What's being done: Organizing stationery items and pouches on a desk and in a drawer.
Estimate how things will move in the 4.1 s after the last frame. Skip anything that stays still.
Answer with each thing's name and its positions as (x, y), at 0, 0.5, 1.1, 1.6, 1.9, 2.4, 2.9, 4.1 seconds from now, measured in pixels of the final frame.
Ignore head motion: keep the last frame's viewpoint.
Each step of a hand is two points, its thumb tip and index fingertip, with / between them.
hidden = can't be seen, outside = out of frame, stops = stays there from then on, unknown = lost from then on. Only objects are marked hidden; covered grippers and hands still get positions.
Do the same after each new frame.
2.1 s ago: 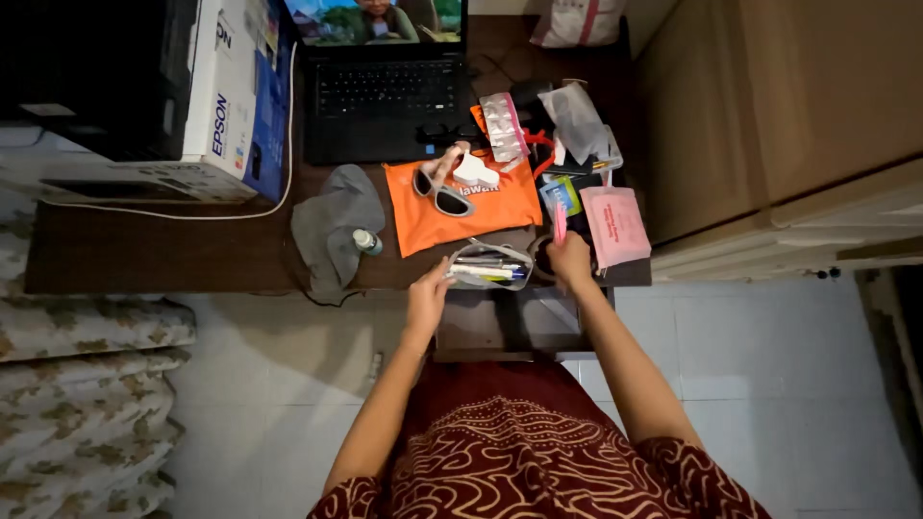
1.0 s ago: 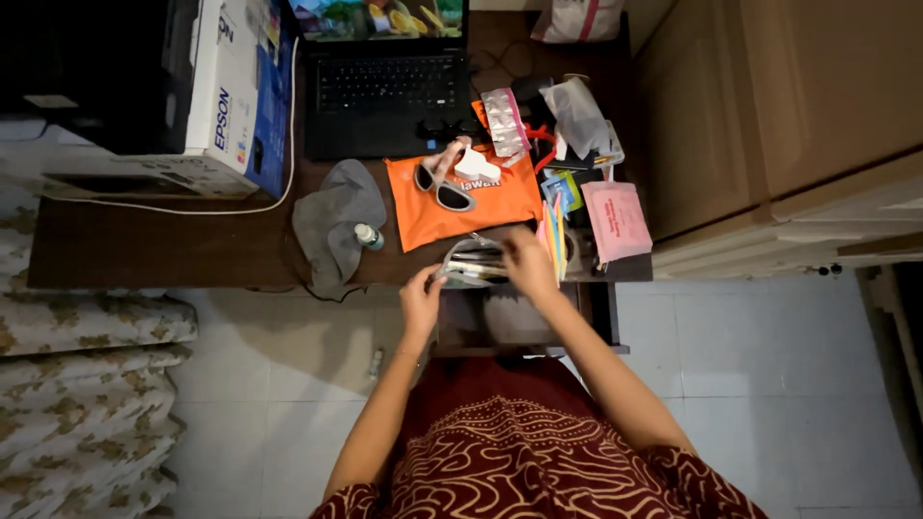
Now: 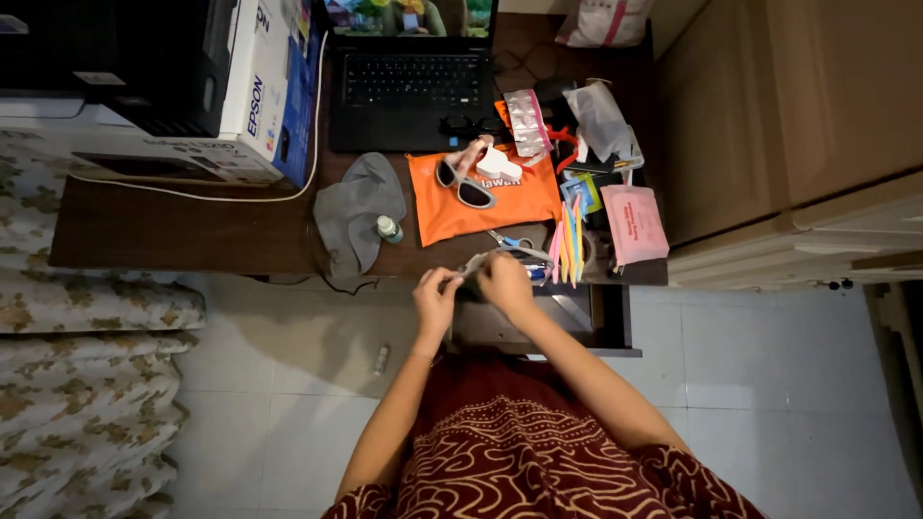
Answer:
clear zippered pencil case: (498, 270) (492, 273) (484, 270) (491, 267) (502, 261) (504, 259) (510, 291) (528, 353)
left hand: (459, 277)/(453, 275) (451, 273)/(445, 272) (446, 271)/(440, 270) (486, 269)/(494, 248) (483, 273)/(484, 245) (471, 279)/(472, 242) (491, 312)/(497, 289) (470, 386)/(474, 369)
right hand: (481, 271)/(488, 268) (487, 270)/(496, 269) (491, 267)/(500, 265) (495, 264)/(497, 253) (525, 262)/(530, 262) (534, 260)/(545, 254) (537, 281)/(536, 267) (551, 350)/(555, 343)

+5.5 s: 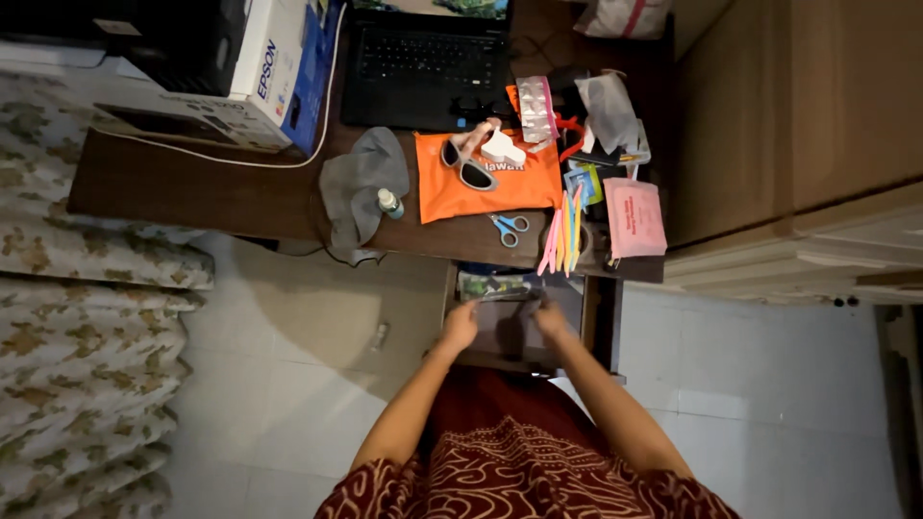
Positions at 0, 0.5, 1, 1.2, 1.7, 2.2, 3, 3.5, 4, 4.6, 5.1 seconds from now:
clear zippered pencil case: (499, 287) (531, 271) stops
small white-capped bottle: (379, 336) (379, 336) (379, 336) (379, 336) (379, 336) (379, 336) (395, 347) (408, 329) (554, 322) (583, 319) (477, 205)
left hand: (474, 310)/(480, 296) (378, 313)/(383, 300) (342, 354)/(344, 345) (344, 372)/(339, 361) (347, 389)/(343, 375) (376, 373)/(371, 366) (397, 343)/(394, 337) (406, 341)/(406, 322) (552, 344)/(537, 319) (572, 322)/(569, 294) (486, 216)/(471, 202)
right hand: (532, 311)/(535, 301) (479, 313)/(468, 302) (419, 335)/(410, 322) (411, 358)/(412, 338) (399, 357)/(416, 336) (412, 363)/(395, 340) (409, 345)/(408, 343) (410, 330)/(415, 324) (552, 316)/(567, 302) (571, 321)/(589, 296) (566, 270)/(573, 254)

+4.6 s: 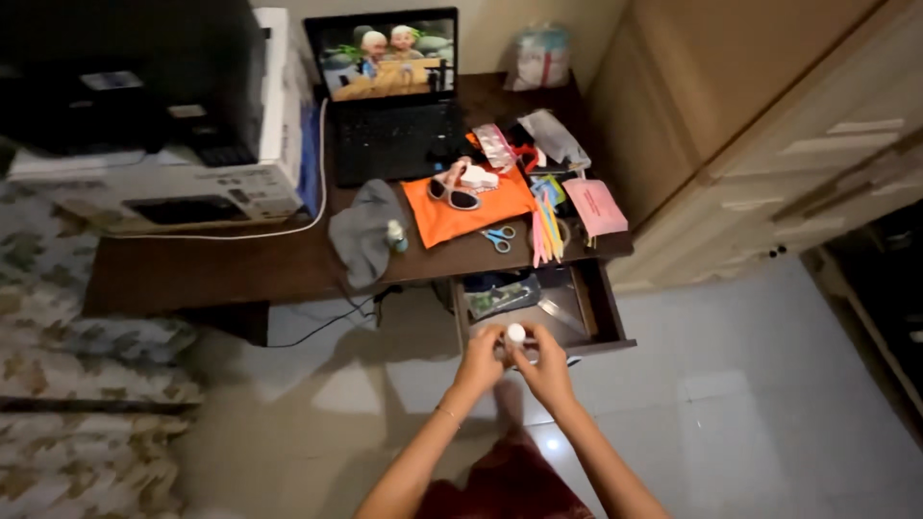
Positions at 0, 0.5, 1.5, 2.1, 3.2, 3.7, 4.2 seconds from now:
small white-capped bottle: (515, 339) (431, 260) (395, 254) (381, 255) stops
orange fabric pouch: (467, 203) (467, 203) (467, 203) (467, 203) (476, 214) (507, 217) (516, 273)
left hand: (515, 351)/(508, 330) (436, 286)/(422, 277) (400, 288)/(381, 285) (412, 300)/(398, 302) (444, 262)/(433, 259) (411, 283)/(438, 275) (451, 283)/(456, 279)
right hand: (511, 347)/(519, 325) (504, 313)/(506, 301) (513, 287)/(513, 278) (510, 284)/(509, 277) (499, 236)/(506, 230) (542, 268)/(550, 259) (594, 323)/(584, 320)

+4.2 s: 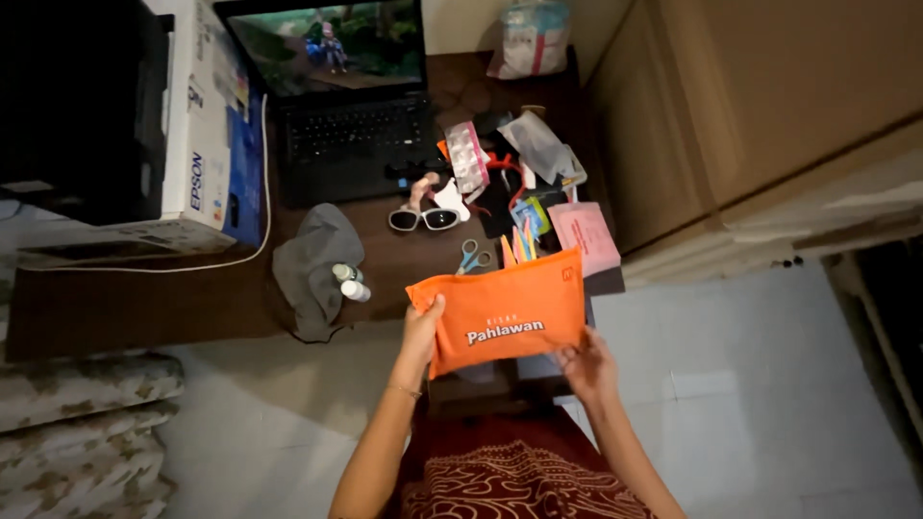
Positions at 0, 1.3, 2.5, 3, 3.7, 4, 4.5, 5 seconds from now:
orange fabric pouch: (503, 317) (512, 313) (490, 340) (492, 344) (469, 314) (483, 322) (496, 320) (520, 349)
left hand: (440, 296)/(446, 289) (490, 328)/(495, 321) (456, 309)/(469, 315) (449, 299)/(458, 312) (486, 320)/(488, 308) (480, 330)/(482, 318) (474, 346)/(474, 329) (509, 382)/(499, 310)
right hand: (593, 331)/(583, 326) (490, 326)/(501, 316) (559, 351)/(566, 326) (536, 346)/(540, 331) (511, 341)/(516, 339) (523, 325)/(527, 323) (570, 299)/(572, 299) (551, 305)/(556, 311)

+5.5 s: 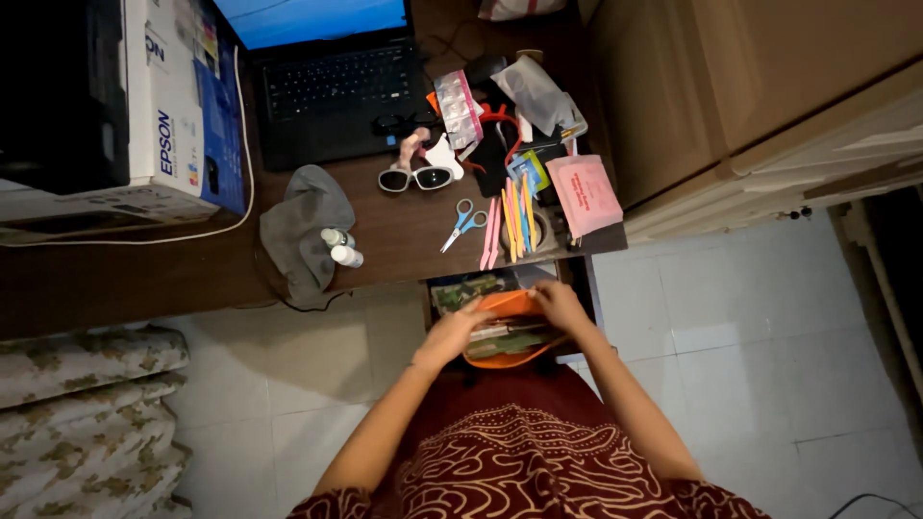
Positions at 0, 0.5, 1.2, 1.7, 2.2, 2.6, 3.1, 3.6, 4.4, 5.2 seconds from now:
small black notebook: hidden hidden hidden hidden hidden hidden (524, 184) (528, 173) (537, 189) (529, 243)
left hand: (471, 326)/(493, 312) (459, 320)/(473, 293) (458, 321)/(467, 286) (474, 319)/(480, 296) (484, 270)/(488, 257) (496, 191)/(500, 183) (507, 156)/(493, 165) (500, 159)/(488, 167) (515, 166)/(497, 177) (478, 282)/(478, 276)
right hand: (529, 291)/(533, 292) (542, 294)/(542, 289) (535, 310)/(537, 280) (534, 306)/(543, 275) (549, 249)/(554, 235) (555, 189)/(558, 184) (535, 171)/(541, 163) (531, 163)/(540, 167) (561, 190)/(559, 197) (561, 266)/(566, 256)

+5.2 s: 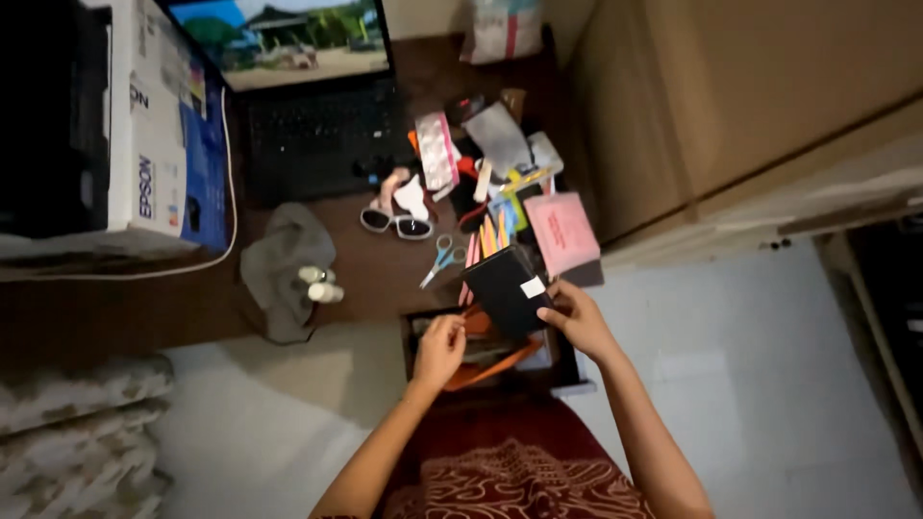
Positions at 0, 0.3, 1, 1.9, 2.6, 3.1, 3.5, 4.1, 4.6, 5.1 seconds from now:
orange fabric pouch: (490, 355) (485, 344) (483, 373) (484, 364) (488, 361) (488, 364) (487, 365) (485, 376) stops
small black notebook: (509, 290) (486, 338) (491, 359) (502, 359) (506, 349) (509, 351) (506, 364) (488, 386) (496, 396) (489, 398)
left hand: (460, 327)/(460, 321) (478, 365)/(471, 358) (469, 380)/(466, 366) (496, 372)/(499, 343) (525, 378)/(507, 376) (484, 355)/(493, 336) (487, 352)/(480, 342) (491, 358)/(499, 356) (505, 345)/(506, 346) (510, 370)/(519, 363)
right hand: (540, 313)/(545, 303) (521, 343)/(522, 329) (527, 360)/(516, 346) (527, 377)/(521, 343) (534, 354)/(530, 340) (536, 355)/(534, 343) (528, 377)/(524, 349) (516, 388)/(503, 381) (520, 401)/(506, 393) (521, 404)/(508, 394)

